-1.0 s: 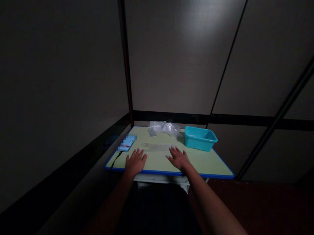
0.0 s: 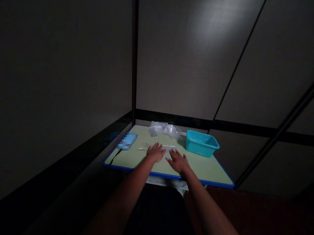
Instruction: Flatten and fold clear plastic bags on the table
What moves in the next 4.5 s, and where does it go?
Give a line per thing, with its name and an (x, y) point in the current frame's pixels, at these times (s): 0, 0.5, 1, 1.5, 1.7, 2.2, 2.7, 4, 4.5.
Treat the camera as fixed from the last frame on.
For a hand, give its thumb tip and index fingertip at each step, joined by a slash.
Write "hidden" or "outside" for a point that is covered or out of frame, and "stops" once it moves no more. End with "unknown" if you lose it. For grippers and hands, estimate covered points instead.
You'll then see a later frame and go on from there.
left hand: (165, 149)/(162, 145) (152, 147)/(146, 141) (147, 145)/(147, 138) (150, 148)/(151, 144) (150, 148)/(149, 143) (170, 148)/(167, 144) (170, 147)/(164, 144) (176, 145)/(174, 143) (165, 147)/(161, 143)
right hand: (167, 158)/(169, 150) (167, 159)/(169, 151) (150, 144)/(152, 140) (155, 146)/(159, 141) (163, 147)/(168, 142) (167, 150)/(169, 143) (168, 150)/(170, 143) (167, 153)/(169, 144) (169, 148)/(171, 143)

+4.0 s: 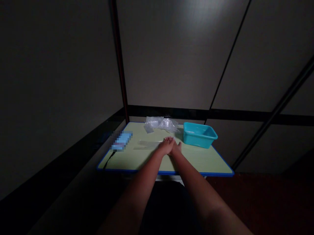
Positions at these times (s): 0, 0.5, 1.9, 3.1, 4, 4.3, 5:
left hand: (173, 139)/(172, 137) (163, 142)/(158, 138) (154, 142)/(152, 132) (145, 139)/(143, 140) (143, 144)/(141, 142) (144, 141)/(143, 142) (145, 143)/(144, 143)
right hand: (166, 148)/(167, 138) (167, 142)/(169, 137) (162, 141)/(164, 133) (150, 149)/(148, 139) (154, 145)/(149, 140) (154, 145)/(149, 143) (153, 148)/(149, 144)

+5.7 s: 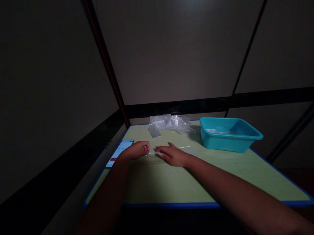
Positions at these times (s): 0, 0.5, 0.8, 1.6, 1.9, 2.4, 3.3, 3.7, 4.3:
left hand: (145, 153)/(148, 153) (143, 156)/(147, 157) (143, 157)/(145, 158) (165, 156)/(158, 147) (159, 161)/(151, 154) (159, 159)/(150, 153) (169, 151)/(159, 145) (164, 146)/(162, 140) (144, 140)/(149, 142)
right hand: (159, 155)/(155, 153) (159, 158)/(152, 153) (159, 160)/(152, 153) (161, 162)/(152, 152) (159, 162)/(153, 152) (157, 159)/(154, 149) (160, 165)/(154, 150) (160, 160)/(155, 148) (159, 159)/(155, 147)

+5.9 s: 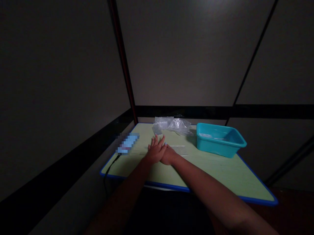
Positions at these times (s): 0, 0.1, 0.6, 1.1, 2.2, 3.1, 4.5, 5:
left hand: (165, 144)/(164, 136) (163, 146)/(162, 136) (163, 149)/(159, 140) (157, 152)/(152, 146) (149, 148)/(146, 141) (150, 150)/(150, 142) (154, 151)/(147, 147) (156, 153)/(153, 146)
right hand: (156, 157)/(150, 147) (156, 157)/(150, 149) (155, 157)/(150, 147) (156, 153)/(152, 145) (172, 137)/(172, 138) (152, 154)/(148, 149) (174, 147)/(177, 144) (171, 147)/(175, 146)

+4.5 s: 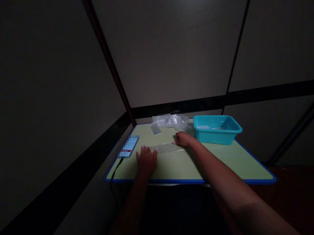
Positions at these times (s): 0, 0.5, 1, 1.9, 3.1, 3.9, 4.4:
left hand: (156, 150)/(149, 147) (158, 152)/(155, 145) (160, 152)/(156, 145) (160, 152)/(156, 146) stops

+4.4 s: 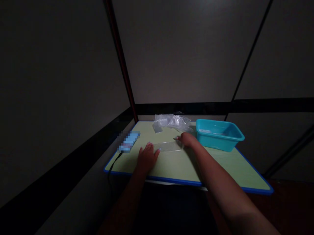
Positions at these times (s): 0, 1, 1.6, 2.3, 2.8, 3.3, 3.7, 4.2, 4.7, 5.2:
clear plastic bag folded into a strip: (165, 147) (164, 147) (164, 148) (163, 147) (161, 147) (158, 146) (164, 145) (164, 146) (159, 144) (154, 146)
left hand: (158, 151)/(154, 145) (162, 155)/(161, 146) (162, 155)/(161, 147) (164, 154)/(162, 147) (165, 153)/(164, 148) (165, 153)/(163, 149) (164, 154)/(163, 147) (164, 154)/(163, 148) (163, 154)/(162, 150) (164, 155)/(162, 150)
right hand: (176, 139)/(181, 141) (178, 137)/(181, 142) (176, 133)/(178, 138) (173, 130)/(176, 135) (157, 129)/(163, 134) (148, 134)/(150, 132) (165, 141)/(162, 138) (170, 145)/(167, 141) (160, 147)/(158, 146) (158, 149)/(156, 146)

